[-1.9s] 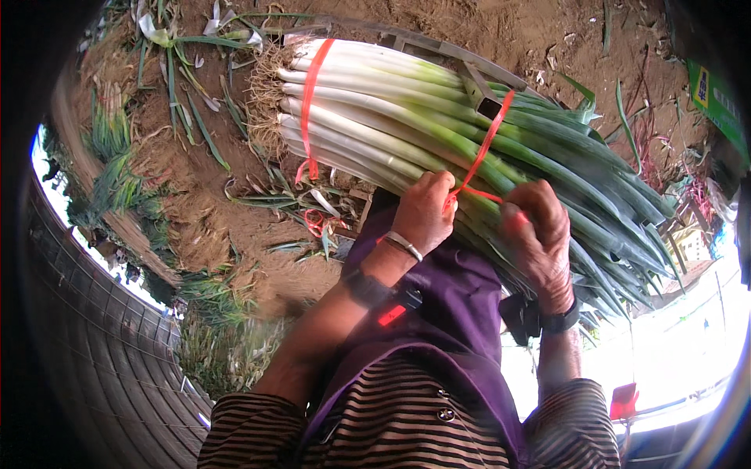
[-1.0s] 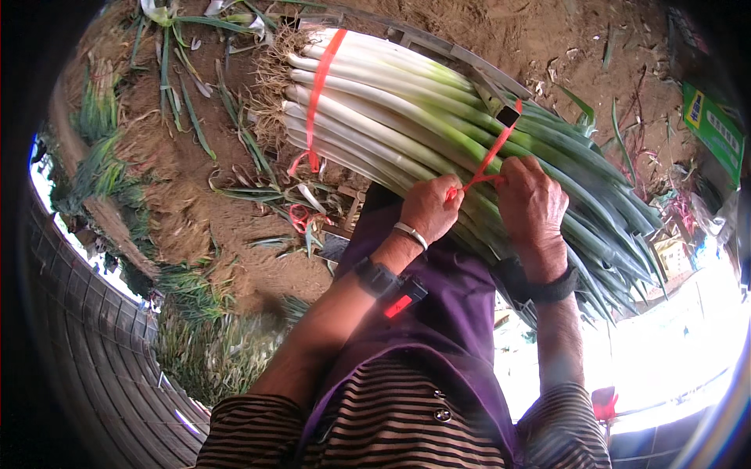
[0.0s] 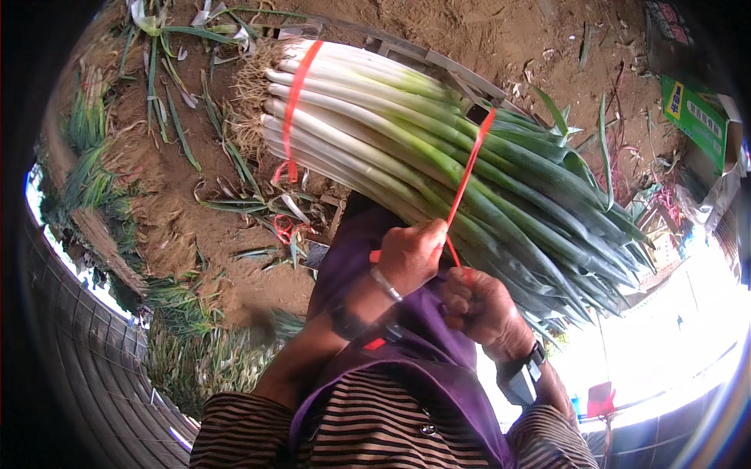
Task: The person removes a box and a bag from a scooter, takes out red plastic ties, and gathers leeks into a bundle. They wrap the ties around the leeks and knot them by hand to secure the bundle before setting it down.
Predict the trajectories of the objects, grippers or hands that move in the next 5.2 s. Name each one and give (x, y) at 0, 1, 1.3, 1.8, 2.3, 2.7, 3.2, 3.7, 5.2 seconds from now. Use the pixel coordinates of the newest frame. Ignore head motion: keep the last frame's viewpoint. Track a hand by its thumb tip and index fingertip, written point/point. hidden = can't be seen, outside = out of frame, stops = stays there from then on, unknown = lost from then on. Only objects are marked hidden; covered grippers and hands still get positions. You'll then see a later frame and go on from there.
red plastic tie: (453, 213) (455, 193) (459, 187) (448, 194) (441, 191) (435, 198) (443, 195) (450, 190) (476, 159)
left hand: (443, 234)/(440, 234) (438, 219)/(432, 222) (437, 211)/(432, 214) (431, 204)/(424, 204) (436, 214)/(436, 217) (419, 226)/(409, 199) (445, 250)/(439, 202) (445, 235)/(440, 203) (460, 224)/(457, 203)
right hand: (458, 268)/(458, 282) (498, 225)/(497, 253) (509, 191)/(511, 216) (494, 241)/(492, 255) (391, 222)/(381, 219) (396, 204)/(375, 209) (378, 248)/(362, 243) (455, 280)/(451, 270) (471, 174)/(477, 180)

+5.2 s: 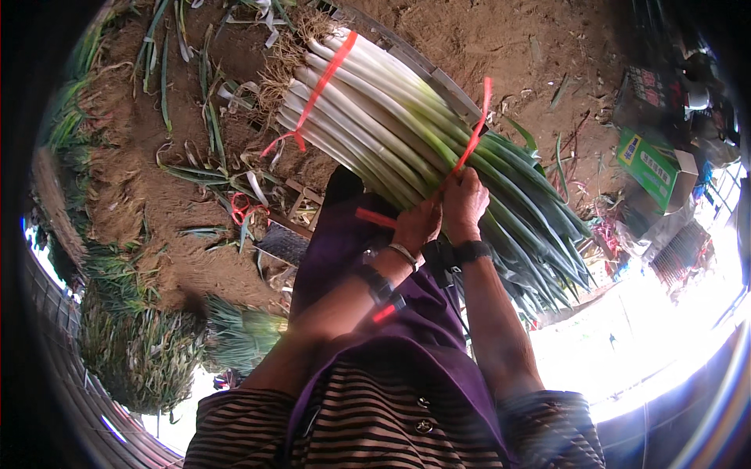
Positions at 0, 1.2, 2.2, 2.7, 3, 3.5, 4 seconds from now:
red plastic tie: (461, 164) (464, 166) (442, 163) (455, 166) (439, 186) (440, 208) (447, 207)
left hand: (437, 217)/(437, 198) (435, 217)/(439, 194) (431, 173)/(435, 180) (427, 180)/(425, 176) (402, 167)/(395, 156) (412, 189)/(412, 187) (417, 187)/(426, 181)
right hand: (456, 176)/(459, 182) (451, 184)/(454, 186) (441, 179)/(437, 163) (430, 194)/(427, 188) (434, 193)/(431, 189) (431, 191)/(425, 183) (432, 191)/(436, 184)

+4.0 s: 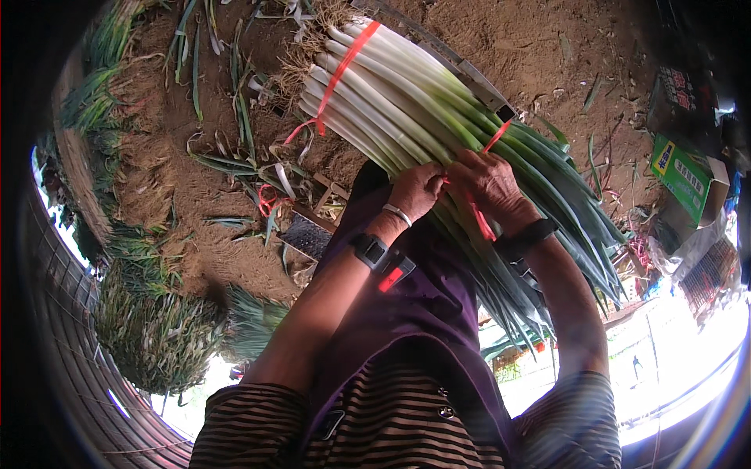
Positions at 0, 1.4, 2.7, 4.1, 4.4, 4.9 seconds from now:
red plastic tie: (472, 202) (458, 173) stops
left hand: (440, 178)/(449, 172) (434, 171)/(427, 165) (270, 145)/(275, 140) (451, 204)/(513, 213) (458, 185)/(523, 190) (484, 176)/(545, 179)
right hand: (455, 182)/(460, 175) (479, 178)/(490, 172) (377, 334)/(377, 331) (249, 275)/(246, 269) (247, 268)/(245, 262) (194, 222)/(193, 217)

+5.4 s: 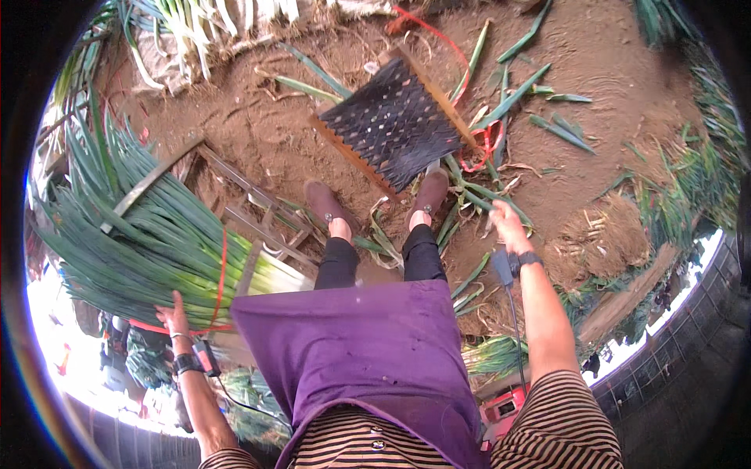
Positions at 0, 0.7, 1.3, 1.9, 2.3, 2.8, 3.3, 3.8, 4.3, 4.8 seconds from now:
red plastic tie: (479, 150) (499, 143) (466, 289) outside (313, 431) outside outside (316, 463) (273, 451) outside
left hand: (174, 293)/(151, 305) (178, 311)/(151, 326) (467, 372)/(485, 333) (363, 441)/(358, 426) (300, 467)/(295, 454) outside outside outside outside/(257, 464) outside
right hand: (487, 212)/(491, 204) (511, 150)/(505, 148) (464, 364)/(456, 353) unknown

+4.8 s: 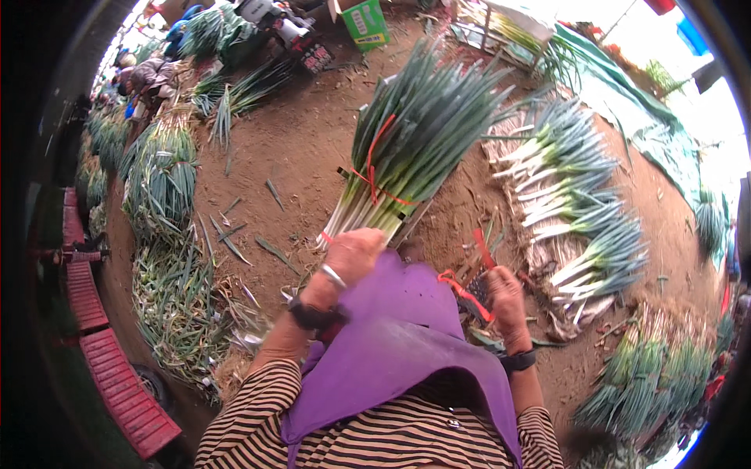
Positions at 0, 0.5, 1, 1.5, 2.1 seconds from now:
red plastic tie: (475, 303) (504, 309) (517, 264) (511, 218) (518, 189)
left hand: (384, 246)/(377, 246) (356, 242)/(350, 246) (337, 240)/(334, 237) (353, 213)/(348, 212) (291, 206)/(285, 209)
right hand: (492, 273)/(484, 279) (538, 265)/(533, 263) (549, 225)/(543, 237) (520, 195)/(517, 199) (509, 160)/(507, 164)

